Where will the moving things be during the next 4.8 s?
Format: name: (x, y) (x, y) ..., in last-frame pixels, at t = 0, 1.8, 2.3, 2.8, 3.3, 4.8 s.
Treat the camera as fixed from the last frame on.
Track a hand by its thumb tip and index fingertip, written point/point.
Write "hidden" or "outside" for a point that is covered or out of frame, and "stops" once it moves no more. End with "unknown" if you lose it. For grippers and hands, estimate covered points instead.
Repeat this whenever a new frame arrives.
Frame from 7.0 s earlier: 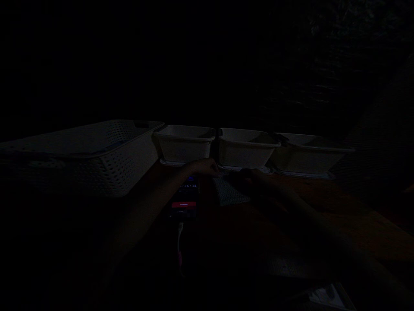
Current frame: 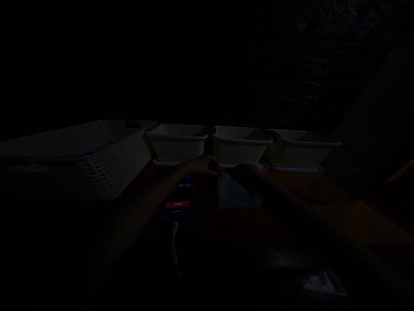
left hand: (217, 175)/(219, 173) (218, 177)/(220, 177) (218, 179)/(219, 179) (217, 179)/(219, 179) (215, 181)/(217, 182) (216, 180)/(220, 179)

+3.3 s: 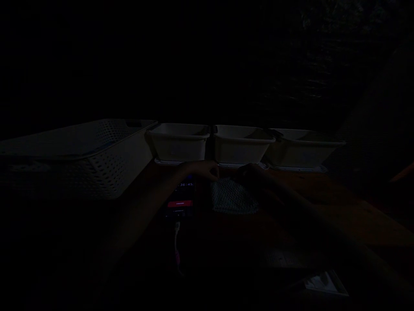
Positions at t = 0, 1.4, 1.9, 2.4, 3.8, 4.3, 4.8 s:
grey patterned cloth: (234, 194) (232, 195) (230, 197) (229, 196) (227, 182) (225, 179) (221, 180)
left hand: (216, 181)/(218, 181) (217, 179)/(221, 179) (217, 182)/(220, 180) (217, 180)/(220, 180) (222, 162)/(223, 165) (221, 162)/(222, 158) (221, 159)/(221, 159)
right hand: (237, 175)/(238, 176) (237, 176)/(239, 177) (238, 178)/(239, 180) (237, 178)/(237, 177) (240, 173)/(242, 168) (241, 168)/(241, 164) (238, 167)/(238, 167)

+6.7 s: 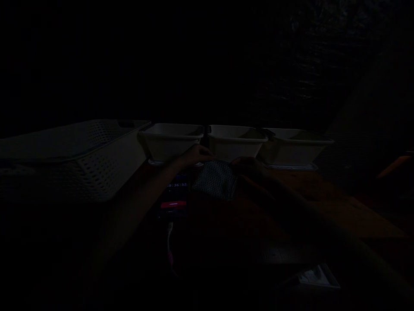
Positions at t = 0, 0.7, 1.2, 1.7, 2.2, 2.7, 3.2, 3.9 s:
grey patterned cloth: (216, 180) (222, 175) (230, 181) stops
left hand: (214, 159)/(214, 159) (217, 157)/(217, 156) (216, 173)/(218, 172) (215, 192)/(217, 191) (215, 188)/(218, 187) (217, 190)/(219, 189) (216, 187)/(219, 187) (220, 191)/(220, 190)

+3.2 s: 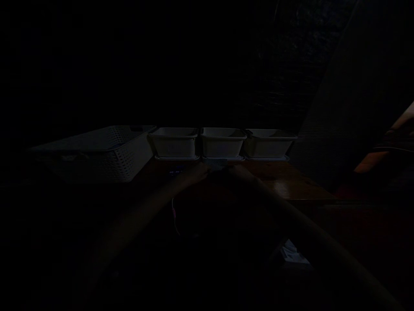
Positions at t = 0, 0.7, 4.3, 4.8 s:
left hand: (208, 174)/(210, 174) (210, 176)/(211, 176) (202, 174)/(202, 173) (202, 170)/(202, 171)

